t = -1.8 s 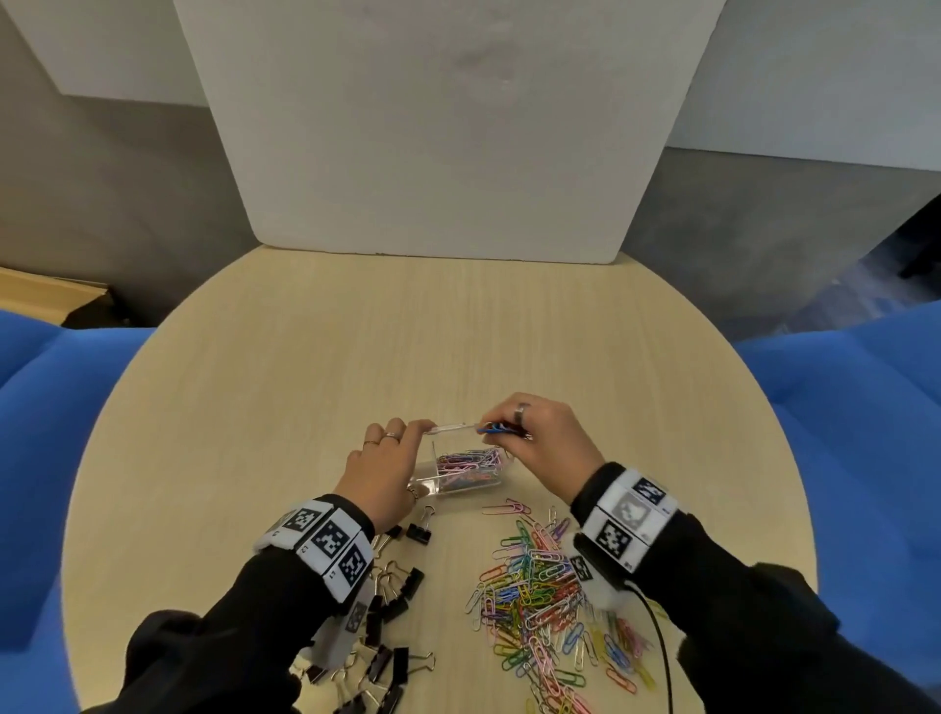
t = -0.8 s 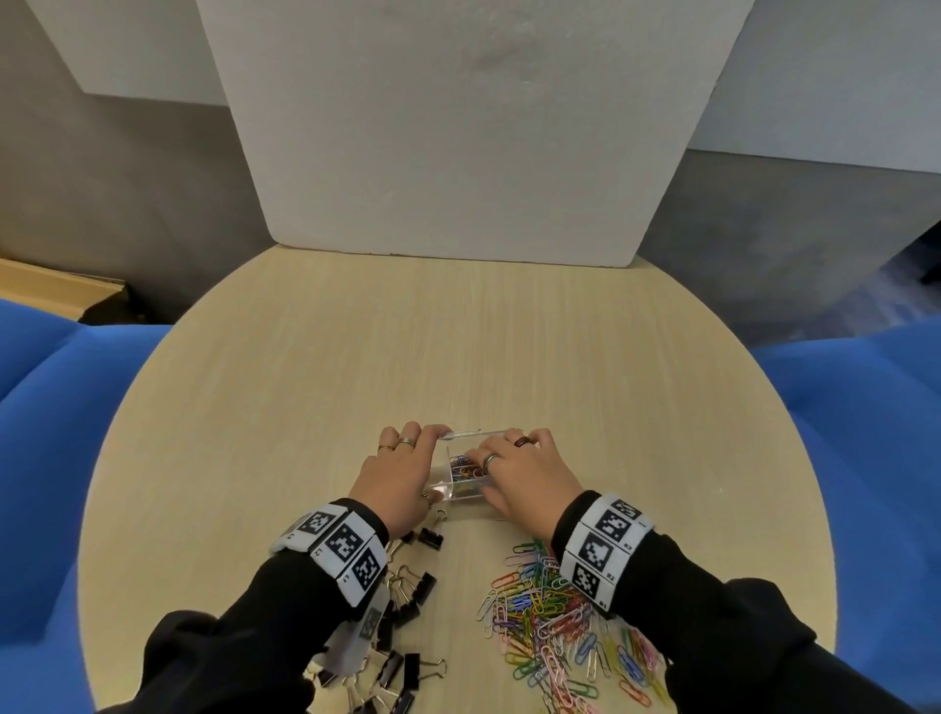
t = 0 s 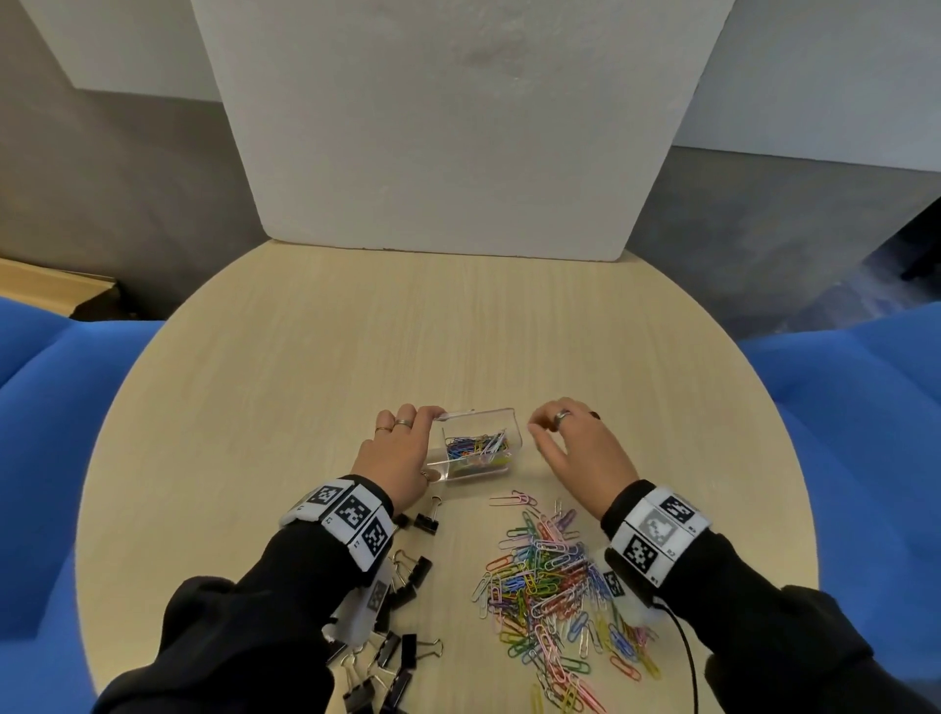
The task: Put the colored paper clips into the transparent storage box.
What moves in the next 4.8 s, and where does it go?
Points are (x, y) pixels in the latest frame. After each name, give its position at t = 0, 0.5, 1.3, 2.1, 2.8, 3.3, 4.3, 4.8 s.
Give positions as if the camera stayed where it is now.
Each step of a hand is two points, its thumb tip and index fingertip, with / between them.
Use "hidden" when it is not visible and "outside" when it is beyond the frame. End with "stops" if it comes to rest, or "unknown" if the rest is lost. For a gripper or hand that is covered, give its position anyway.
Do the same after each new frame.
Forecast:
bunch of colored paper clips: hidden hidden (563, 534) (473, 443) (471, 445) (475, 443) (462, 446) (461, 447)
right hand: (530, 424)/(524, 420) (536, 544)/(523, 504) (557, 540)/(548, 521) (488, 442)/(471, 420) (487, 458)/(467, 427) (501, 471)/(501, 454) (467, 455)/(461, 438) (472, 480)/(462, 457)

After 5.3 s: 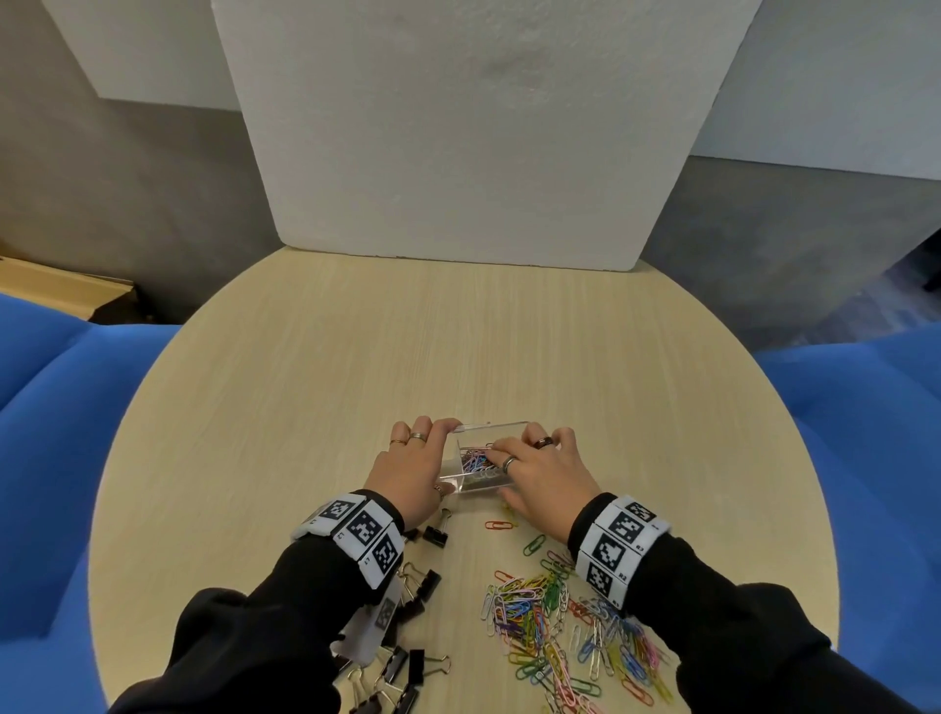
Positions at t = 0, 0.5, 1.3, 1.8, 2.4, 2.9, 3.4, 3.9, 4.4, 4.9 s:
bunch of colored paper clips: (476, 462) (485, 456) (500, 453) (500, 453) (500, 453) (500, 453) (500, 453) hidden hidden hidden
bunch of colored paper clips: hidden hidden hidden hidden hidden (545, 583) (556, 560) (486, 465) stops
left hand: (448, 480)/(455, 417) (447, 479)/(456, 416) (453, 470)/(456, 411) (497, 504)/(506, 446) (529, 579)/(542, 537) (472, 451)/(467, 401) (464, 474)/(462, 410) (459, 484)/(465, 417) stops
right hand: (497, 502)/(490, 467) (525, 489)/(511, 474) (504, 555)/(483, 510) (628, 515)/(615, 512) (552, 567)/(553, 540) (535, 595)/(533, 564) (563, 554)/(555, 555) (491, 457)/(480, 450) (509, 506)/(504, 477) (519, 501)/(517, 485)

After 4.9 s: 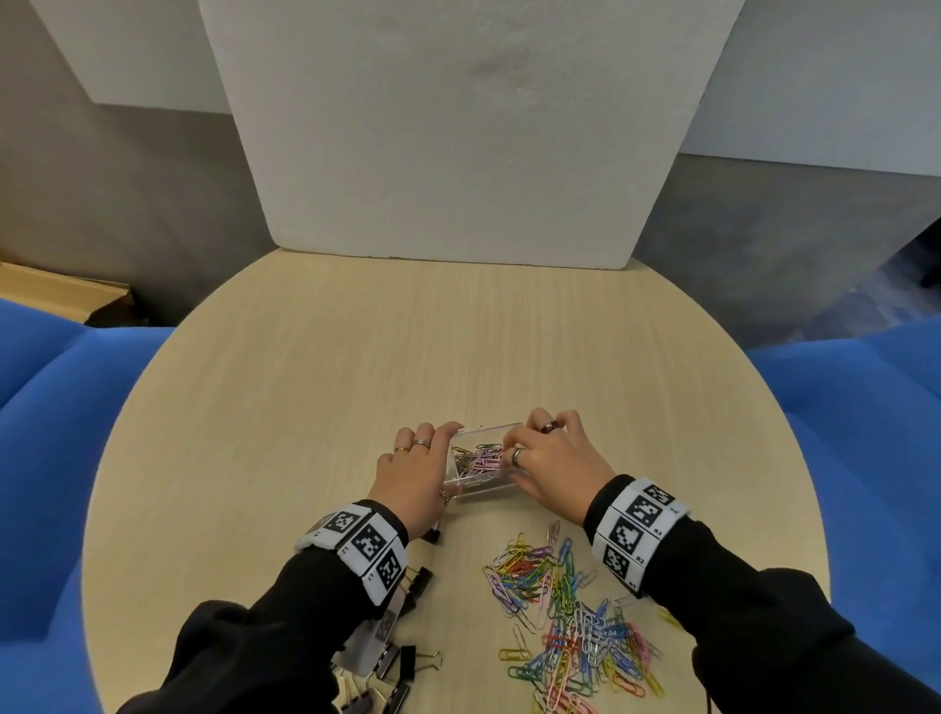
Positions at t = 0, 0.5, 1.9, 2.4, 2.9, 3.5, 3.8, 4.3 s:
pile of colored paper clips: (565, 624) (565, 624) (565, 624) (565, 624) (565, 624) (565, 624) (580, 641) (576, 629)
left hand: (457, 479)/(458, 415) (450, 481)/(456, 415) (458, 477)/(456, 411) (459, 475)/(457, 410) (451, 472)/(456, 407) (456, 468)/(459, 399) (537, 626)/(543, 597) (569, 682)/(551, 636)
right hand: (510, 497)/(508, 482) (488, 452)/(475, 448) (480, 446)/(480, 456) (479, 478)/(473, 453) (512, 433)/(514, 431) (562, 558)/(549, 555) (640, 668)/(628, 570) (615, 616)/(619, 585)

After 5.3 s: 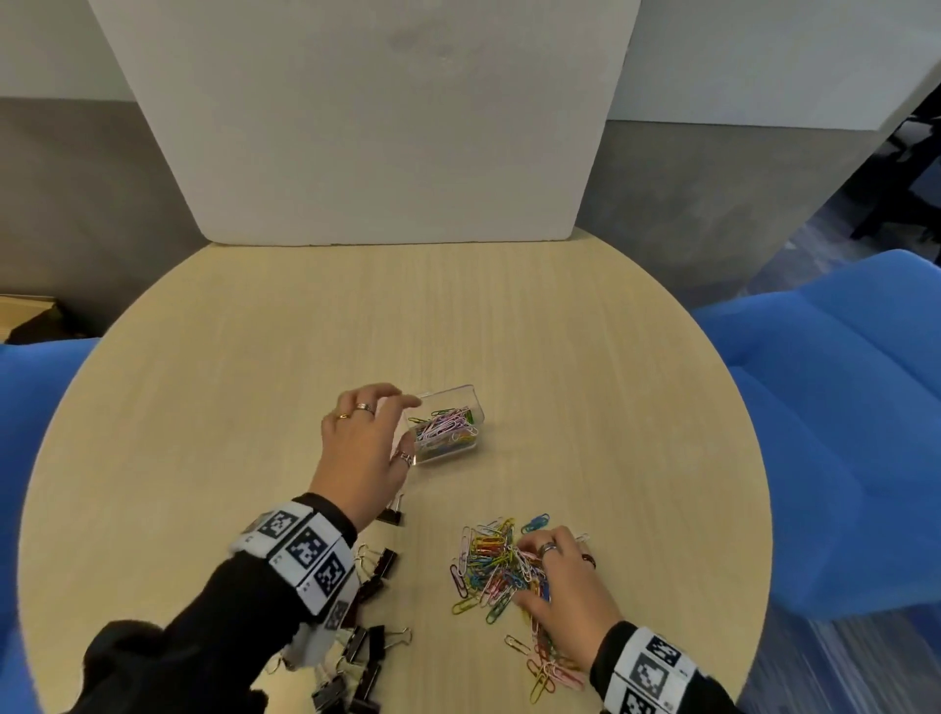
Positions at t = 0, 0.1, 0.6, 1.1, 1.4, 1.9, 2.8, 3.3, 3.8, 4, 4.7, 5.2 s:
pile of colored paper clips: (509, 581) (507, 579) (511, 575) (511, 575) (511, 575) (511, 575) (511, 575) (511, 575) (511, 575) (527, 589) (517, 589) (508, 582)
bunch of colored paper clips: (526, 567) (527, 560) (533, 495) (429, 437) (438, 433) (427, 435) (427, 436) (444, 430) stops
bunch of colored paper clips: hidden hidden hidden hidden hidden hidden hidden hidden hidden hidden (512, 572) (513, 549)
left hand: (411, 430)/(418, 397) (424, 434)/(409, 385) (411, 454)/(418, 389) (407, 454)/(418, 388) (409, 454)/(418, 387) (407, 455)/(418, 386) (409, 456)/(418, 386) (404, 457)/(417, 388) (428, 461)/(430, 396) (485, 536)/(484, 493) (471, 489)/(486, 467) (446, 479)/(423, 386)
right hand: (504, 585)/(509, 537) (512, 574)/(511, 540) (514, 502)/(510, 492) (442, 433)/(424, 417) (438, 443)/(452, 420) (444, 471)/(432, 441) (446, 457)/(438, 427) (463, 449)/(469, 453) (502, 507)/(491, 487) (505, 506)/(493, 466) (500, 617)/(486, 535) (506, 549)/(492, 541)

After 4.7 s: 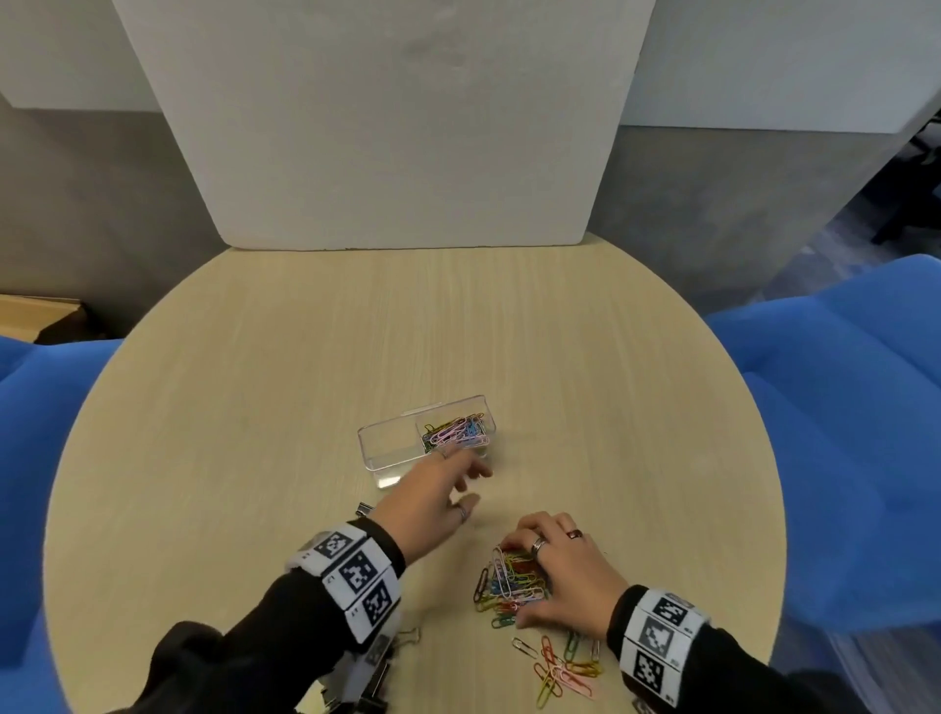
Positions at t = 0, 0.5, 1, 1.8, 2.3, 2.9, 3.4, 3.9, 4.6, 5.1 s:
pile of colored paper clips: (525, 592) (515, 584) (515, 584) (515, 584) (515, 584) (515, 584) (515, 584) (531, 624) (530, 585) (542, 581)
bunch of colored paper clips: (520, 574) (522, 552) (505, 434) (441, 432) (439, 438) (451, 437) stops
left hand: (480, 491)/(495, 469) (455, 481)/(434, 389) (419, 465)/(433, 389) (420, 458)/(435, 387) (419, 458)/(434, 387) (419, 459)/(434, 387) (420, 460)/(435, 387) (421, 461)/(434, 388) (513, 643)/(508, 549) (542, 620)/(521, 549)
right hand: (508, 620)/(495, 537) (514, 552)/(500, 543) (487, 442)/(482, 429) (448, 483)/(438, 449) (450, 462)/(443, 445) (461, 461)/(465, 433) (470, 463)/(471, 464) (498, 618)/(475, 599) (558, 641)/(553, 645) (559, 571)/(551, 540)

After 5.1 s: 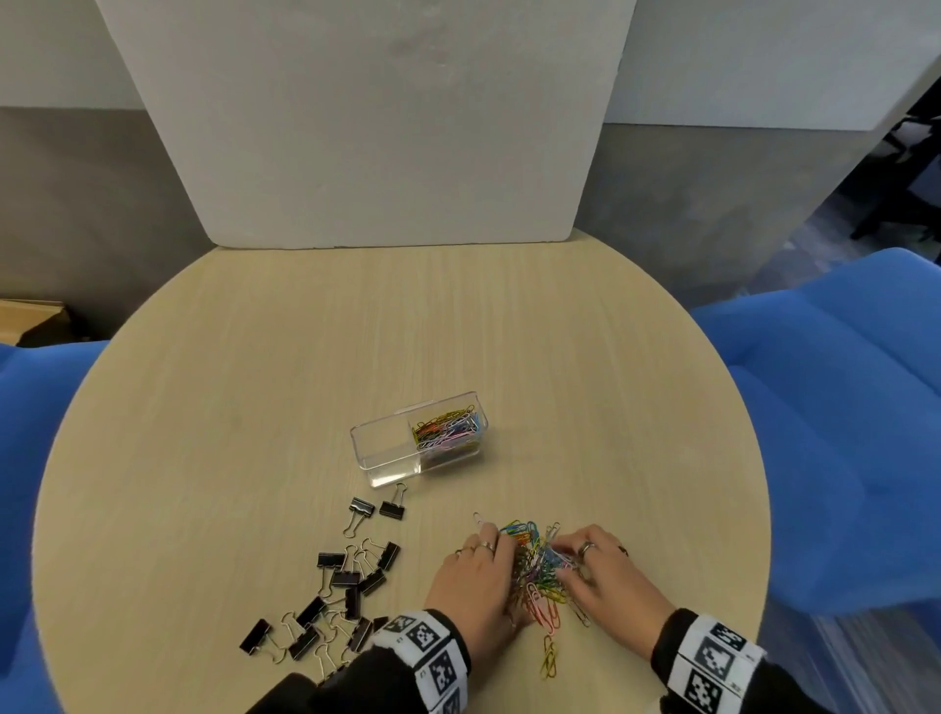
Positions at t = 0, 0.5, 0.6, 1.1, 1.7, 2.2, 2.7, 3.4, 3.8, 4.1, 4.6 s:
pile of colored paper clips: (535, 570) (515, 569) (511, 565) (501, 567) stops
bunch of colored paper clips: hidden (540, 574) (540, 566) (547, 545) (549, 521) (502, 414) (437, 441) stops
left hand: (536, 608)/(514, 539) (448, 460)/(420, 384) (443, 458)/(411, 383) (431, 453)/(416, 394) (430, 451)/(418, 392) (429, 452)/(419, 394) (430, 460)/(420, 398) stops
right hand: (551, 560)/(543, 530) (517, 604)/(518, 528) (518, 588)/(516, 534) (524, 561)/(529, 542) (532, 537)/(536, 528) (472, 424)/(473, 418) (446, 445)/(438, 430) (443, 458)/(436, 443) (445, 475)/(439, 465) (450, 469)/(441, 433) (457, 477)/(443, 432)

